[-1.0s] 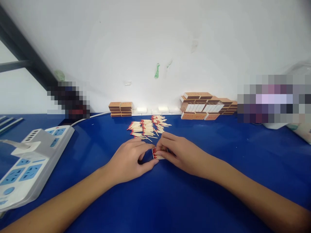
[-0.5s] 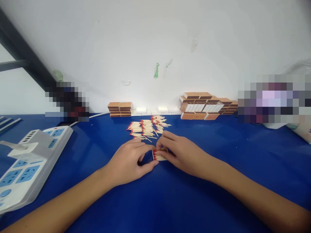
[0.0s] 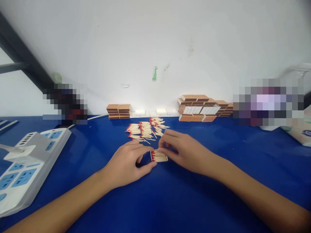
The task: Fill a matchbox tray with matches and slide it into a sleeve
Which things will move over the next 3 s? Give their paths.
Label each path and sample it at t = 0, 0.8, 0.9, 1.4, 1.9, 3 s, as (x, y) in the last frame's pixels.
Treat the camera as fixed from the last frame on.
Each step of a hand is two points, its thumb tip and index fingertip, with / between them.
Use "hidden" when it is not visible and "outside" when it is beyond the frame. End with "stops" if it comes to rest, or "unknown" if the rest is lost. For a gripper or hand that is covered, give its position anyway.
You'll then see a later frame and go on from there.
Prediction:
matchbox tray filled with matches: (159, 156) (159, 155) (158, 155) (155, 144) (156, 145) (155, 143)
brown matchbox sleeve: (230, 104) (230, 104) (232, 100) (245, 81) (170, 141) (159, 142)
left hand: (155, 162)/(155, 153) (154, 161)/(154, 152) (153, 162)/(153, 152) (150, 152)/(150, 142) (152, 153)/(151, 140) (154, 151)/(152, 138)
right hand: (162, 147)/(163, 150) (231, 93)/(232, 102) (226, 97)/(230, 107) (250, 79)/(250, 88) (175, 130)/(180, 143) (170, 151)/(157, 141)

